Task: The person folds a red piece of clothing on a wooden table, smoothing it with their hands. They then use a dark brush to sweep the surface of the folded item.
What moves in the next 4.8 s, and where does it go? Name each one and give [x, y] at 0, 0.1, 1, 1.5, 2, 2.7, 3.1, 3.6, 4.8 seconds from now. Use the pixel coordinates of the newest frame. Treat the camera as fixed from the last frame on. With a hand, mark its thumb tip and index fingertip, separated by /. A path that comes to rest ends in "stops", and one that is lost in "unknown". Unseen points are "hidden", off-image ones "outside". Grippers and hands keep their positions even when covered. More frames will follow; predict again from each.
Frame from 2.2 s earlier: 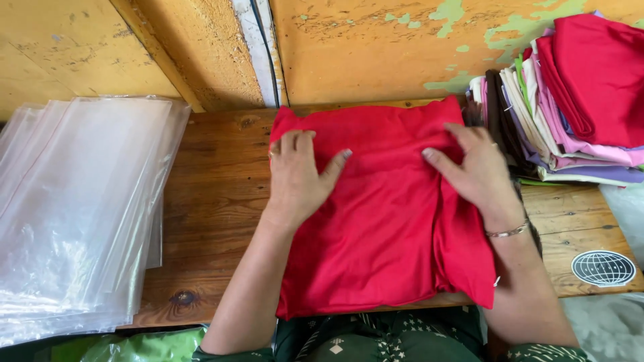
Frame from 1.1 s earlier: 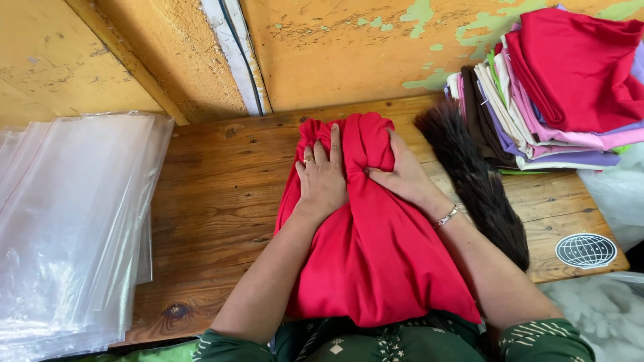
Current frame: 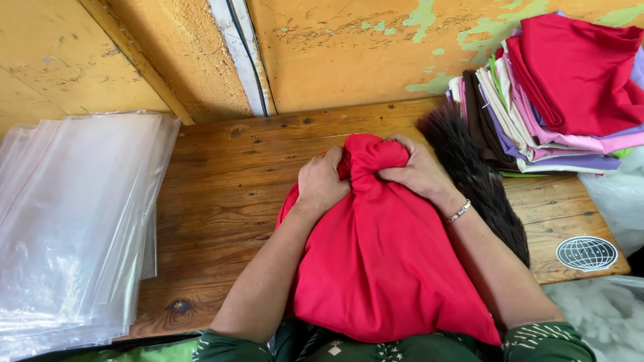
red cushion: [380, 241] [382, 243] [381, 247] [341, 189] [345, 185] [359, 202] [384, 224] [373, 235] [387, 227]
left hand: [349, 180]/[341, 166] [349, 170]/[336, 164] [350, 183]/[342, 172] [285, 135]/[256, 113] [346, 165]/[326, 171] [348, 166]/[327, 125] [331, 158]/[314, 150] [350, 194]/[346, 163] [365, 187]/[350, 172]
right hand: [377, 176]/[379, 152] [389, 166]/[394, 154] [380, 168]/[383, 154] [405, 168]/[418, 132] [377, 166]/[370, 146] [408, 183]/[417, 165] [440, 132]/[464, 113] [348, 185]/[348, 175] [381, 148]/[405, 114]

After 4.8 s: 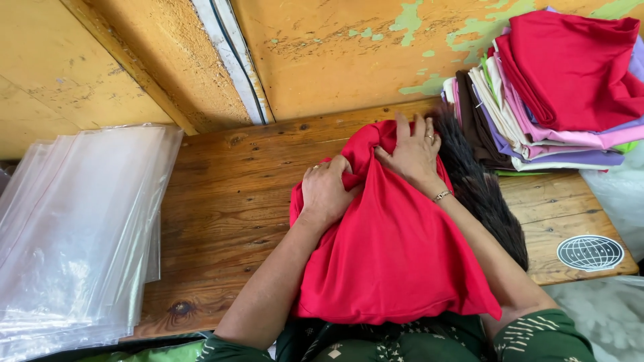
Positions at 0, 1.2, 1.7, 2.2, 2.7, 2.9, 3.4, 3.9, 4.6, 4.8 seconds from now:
red cushion: [384, 229] [380, 238] [377, 253] [359, 185] [377, 200] [373, 207] [371, 215] [363, 226] [380, 214] [369, 211]
left hand: [361, 190]/[346, 175] [351, 186]/[342, 180] [348, 180]/[336, 137] [294, 149]/[259, 147] [344, 212]/[333, 205] [334, 173]/[312, 143] [355, 195]/[342, 179] [347, 191]/[340, 175] [348, 179]/[334, 165] [330, 176]/[309, 140]
right hand: [377, 151]/[399, 117] [362, 161]/[377, 146] [340, 210]/[357, 200] [410, 130]/[427, 137] [436, 123]/[451, 97] [407, 141]/[431, 141] [369, 158]/[382, 150] [348, 189]/[361, 189] [396, 139]/[410, 134] [436, 140]/[456, 121]

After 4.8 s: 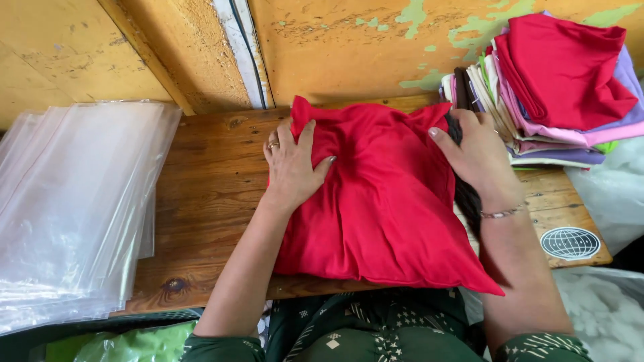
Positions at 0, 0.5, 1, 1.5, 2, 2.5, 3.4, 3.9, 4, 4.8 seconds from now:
red cushion: [370, 193] [358, 215] [367, 207] [368, 228] [368, 224] [370, 215] [362, 192] [347, 186] [348, 183] [340, 205]
dark feather duster: [467, 193] [467, 193] [467, 193] [467, 193] [526, 169] [472, 178] [463, 155] [425, 176] [390, 203] [392, 129]
left hand: [331, 161]/[311, 125] [352, 191]/[343, 198] [360, 228]/[343, 206] [403, 245]/[410, 222] [372, 212]/[335, 171] [394, 210]/[378, 168] [381, 176]/[358, 141] [367, 159]/[337, 132] [355, 154]/[336, 134] [334, 176]/[307, 146]
right hand: [435, 131]/[454, 114] [422, 209]/[402, 208] [418, 223]/[424, 193] [474, 184]/[492, 160] [555, 241]/[559, 208] [487, 214]/[480, 189] [478, 205]/[473, 177] [454, 247]/[447, 213] [439, 249]/[423, 225] [406, 178]/[404, 153]

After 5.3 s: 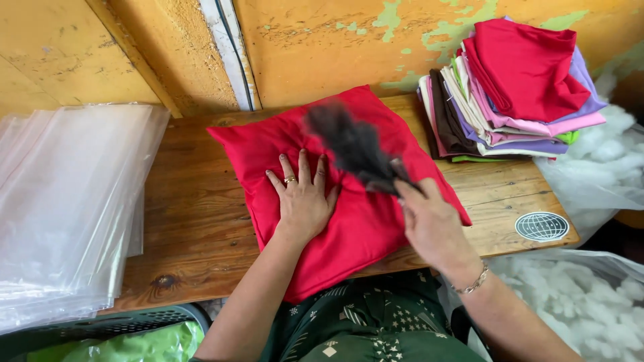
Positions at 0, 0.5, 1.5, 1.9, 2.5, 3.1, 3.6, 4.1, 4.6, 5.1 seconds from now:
red cushion: [337, 186] [325, 186] [353, 183] [349, 186] [350, 193] [353, 188] [354, 190] [351, 191] [362, 191] [326, 211]
dark feather duster: [367, 156] [372, 155] [402, 142] [398, 127] [380, 108] [381, 143] [394, 135] [376, 154] [368, 173] [388, 156]
left hand: [336, 188]/[322, 156] [318, 183]/[305, 178] [344, 184]/[326, 152] [320, 184]/[311, 185] [373, 239]/[365, 201] [333, 182]/[316, 154] [336, 187]/[316, 154] [333, 183]/[309, 154] [324, 186]/[315, 173] [291, 200]/[282, 167]
right hand: [403, 207]/[394, 188] [411, 206]/[419, 201] [443, 187]/[429, 166] [430, 178]/[427, 149] [416, 158]/[421, 141] [426, 174]/[416, 165] [431, 167]/[420, 154] [421, 183]/[407, 168] [411, 200]/[404, 177] [426, 203]/[422, 180]

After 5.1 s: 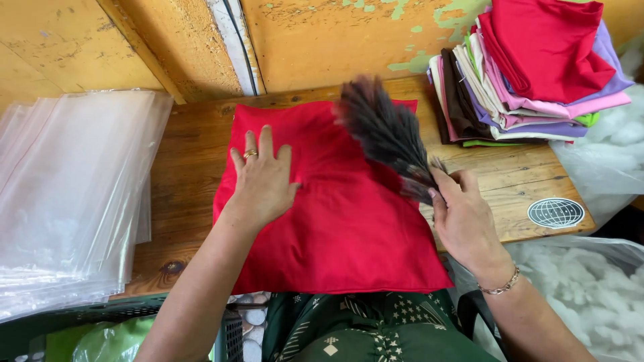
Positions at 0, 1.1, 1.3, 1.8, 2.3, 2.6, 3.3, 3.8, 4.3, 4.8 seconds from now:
red cushion: [330, 199] [328, 191] [330, 191] [330, 190] [328, 180] [334, 183] [337, 189] [341, 197] [346, 197] [347, 196]
dark feather duster: [394, 143] [445, 147] [374, 160] [462, 154] [483, 170] [483, 170] [478, 170] [478, 134] [419, 146] [412, 130]
left hand: [295, 189]/[285, 155] [332, 157]/[308, 126] [334, 156]/[312, 128] [331, 156]/[309, 127] [289, 141]/[229, 130] [266, 147]/[261, 138] [251, 169]/[255, 161] [357, 185]/[336, 151] [358, 184]/[338, 152] [363, 187]/[340, 152]
right hand: [433, 192]/[430, 168] [477, 179]/[471, 159] [436, 214]/[423, 187] [495, 176]/[487, 158] [385, 142]/[403, 139] [368, 142]/[369, 134] [482, 187]/[501, 165] [508, 181]/[508, 156] [454, 177]/[442, 162] [442, 156]/[432, 138]

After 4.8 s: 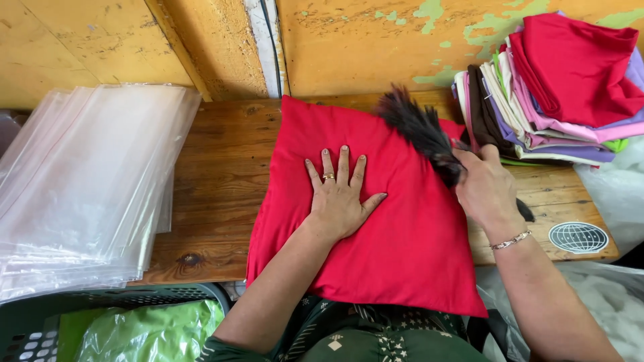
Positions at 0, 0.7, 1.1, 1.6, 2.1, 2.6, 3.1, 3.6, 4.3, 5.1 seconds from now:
red cushion: [367, 203] [368, 207] [367, 207] [366, 203] [366, 206] [382, 175] [393, 172] [389, 169] [308, 192] [363, 195]
dark feather duster: [435, 143] [341, 174] [392, 164] [403, 159] [428, 156] [422, 115] [437, 149] [427, 156] [398, 146] [431, 223]
left hand: [384, 195]/[362, 159] [376, 201]/[365, 160] [382, 193]/[360, 162] [384, 192]/[361, 159] [363, 177]/[340, 150] [318, 165]/[309, 140] [390, 200]/[367, 159] [376, 214]/[372, 210] [373, 209]/[340, 161] [351, 234]/[389, 208]
right hand: [463, 171]/[454, 152] [384, 194]/[365, 181] [432, 211]/[412, 188] [441, 209]/[424, 185] [437, 195]/[456, 174] [454, 160]/[463, 132] [468, 192]/[460, 173] [467, 196]/[456, 178] [436, 179]/[425, 157] [466, 246]/[472, 238]

